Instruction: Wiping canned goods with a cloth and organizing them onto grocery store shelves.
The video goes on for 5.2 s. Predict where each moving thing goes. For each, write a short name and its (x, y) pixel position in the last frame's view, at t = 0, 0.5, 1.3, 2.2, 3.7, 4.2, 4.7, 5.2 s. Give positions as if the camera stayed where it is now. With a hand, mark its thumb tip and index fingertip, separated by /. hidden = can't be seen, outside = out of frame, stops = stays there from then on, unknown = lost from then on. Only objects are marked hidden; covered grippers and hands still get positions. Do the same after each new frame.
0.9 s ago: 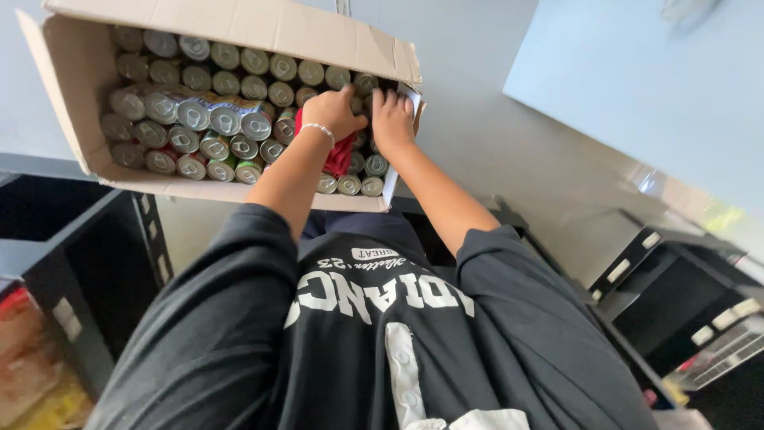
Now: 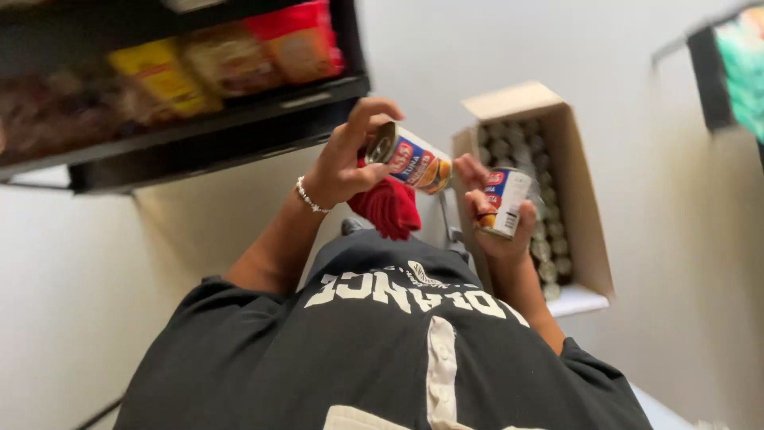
red cloth: (388, 205) (143, 318) (3, 272) outside outside outside outside outside
blue and white tuna can: (409, 158) (84, 274) (86, 243) outside outside outside outside outside
blue and white tuna can: (504, 201) (251, 232) (149, 198) (96, 404) outside outside outside outside
left hand: (383, 169)/(395, 115) (129, 256)/(80, 219) outside outside outside outside outside outside
right hand: (531, 202)/(472, 162) (281, 244)/(230, 242) (172, 191)/(134, 219) (139, 401)/(89, 425) outside outside outside outside

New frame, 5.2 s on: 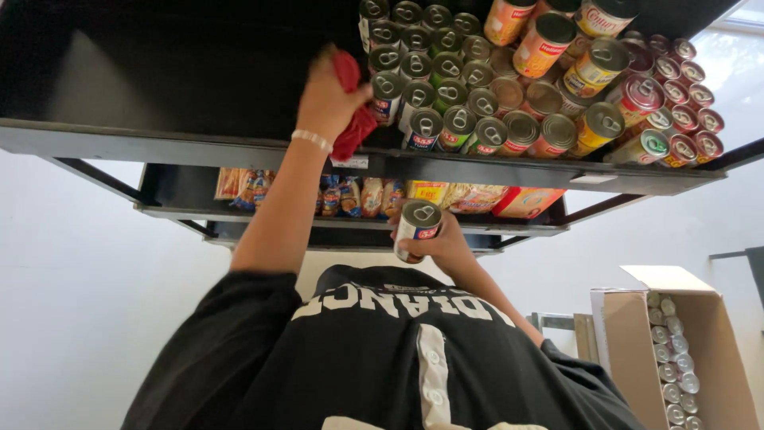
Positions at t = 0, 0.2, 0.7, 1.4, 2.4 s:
red cloth: (351, 110) (385, 175) (397, 241) (368, 260) (370, 150)
blue and white tuna can: (418, 229) (415, 221) (425, 241) (395, 211) (395, 117)
left hand: (370, 89)/(333, 48) (406, 177)/(386, 125) (425, 218)/(420, 175) (367, 195)/(396, 202) (399, 135)/(393, 84)
right hand: (402, 247)/(399, 206) (398, 238)/(403, 201) (395, 259)/(398, 223) (378, 229)/(390, 188) (413, 191)/(454, 139)

